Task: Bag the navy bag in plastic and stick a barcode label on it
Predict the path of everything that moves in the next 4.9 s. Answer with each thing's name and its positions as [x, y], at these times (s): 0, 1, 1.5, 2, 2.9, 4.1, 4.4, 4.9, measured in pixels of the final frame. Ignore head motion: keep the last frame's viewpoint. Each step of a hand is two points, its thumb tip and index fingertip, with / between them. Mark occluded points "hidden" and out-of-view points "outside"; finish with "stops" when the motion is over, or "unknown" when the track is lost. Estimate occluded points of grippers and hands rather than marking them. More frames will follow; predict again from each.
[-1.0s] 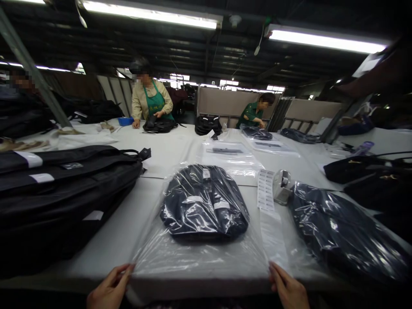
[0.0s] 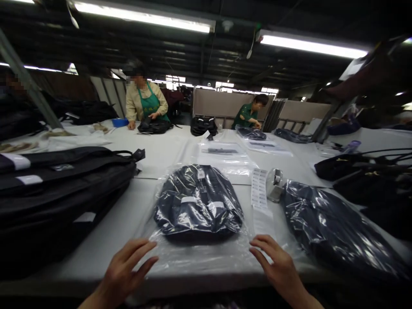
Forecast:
clear plastic bag: [199, 215] [198, 212] [199, 213] [199, 213] [197, 206] [196, 200] stops
right hand: [255, 252]/[251, 247] [222, 261]/[218, 252] [221, 245]/[221, 249] [227, 247]/[223, 248] [224, 229]/[218, 231] [227, 207]/[228, 218] [239, 249]/[237, 229] [230, 204]/[231, 198]

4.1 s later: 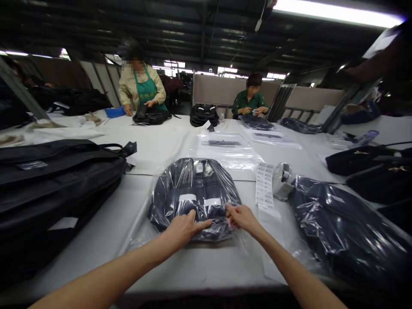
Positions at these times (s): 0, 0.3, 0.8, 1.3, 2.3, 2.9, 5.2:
left hand: [191, 225]/[212, 221] [189, 224]/[212, 221] [186, 226]/[209, 216] [174, 228]/[179, 208] [122, 233]/[120, 235] [204, 239]/[211, 226] [192, 233]/[213, 227]
right hand: [229, 209]/[230, 221] [242, 260]/[240, 236] [233, 208]/[234, 200] [192, 225]/[194, 231] [190, 219]/[192, 224] [203, 197]/[202, 202] unknown

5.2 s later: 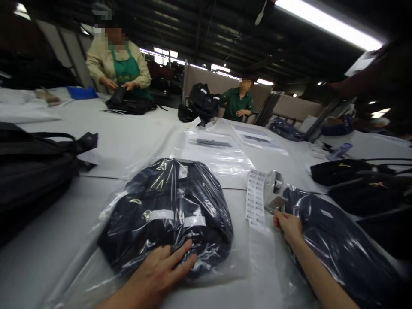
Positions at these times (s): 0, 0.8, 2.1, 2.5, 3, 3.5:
clear plastic bag: [169, 221] [164, 224] [166, 223] [163, 226] [159, 224] [162, 224]
left hand: [164, 267]/[194, 257] [169, 274]/[194, 258] [142, 297]/[150, 265] [91, 286]/[81, 285] [88, 263]/[95, 274] [98, 256]/[87, 270]

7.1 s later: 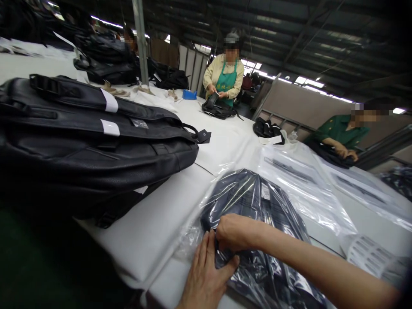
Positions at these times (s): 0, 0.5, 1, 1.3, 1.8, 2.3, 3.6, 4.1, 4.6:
navy backpack: [259, 233] [259, 233] [259, 233] [256, 235] [252, 201] [246, 259] [296, 268] stops
clear plastic bag: [256, 234] [255, 232] [269, 244] [269, 247] [254, 203] [262, 279] [296, 268] stops
small white barcode label: hidden hidden hidden hidden hidden hidden outside outside [295, 222]
left hand: [213, 275]/[239, 257] [220, 270]/[237, 257] [189, 231]/[190, 224] [223, 209]/[210, 201] [326, 160]/[310, 154] unknown
right hand: [222, 247]/[225, 245] [218, 240]/[227, 234] [242, 221]/[236, 224] [318, 247]/[313, 240] [269, 243]/[263, 235] outside/[325, 299] outside outside [302, 220]/[301, 231]

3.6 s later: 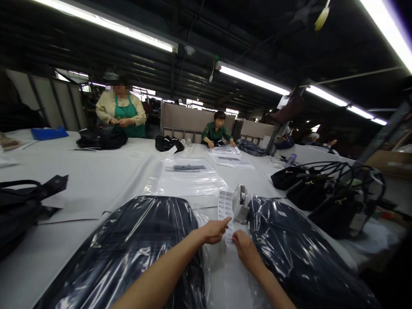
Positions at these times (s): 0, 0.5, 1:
small white barcode label: [230, 236] [235, 236] [165, 216]
left hand: [221, 230]/[231, 218] [200, 232]/[209, 220] [74, 283]/[77, 264]
right hand: [234, 237]/[233, 242] [238, 235]/[234, 238] [168, 212]/[170, 219]

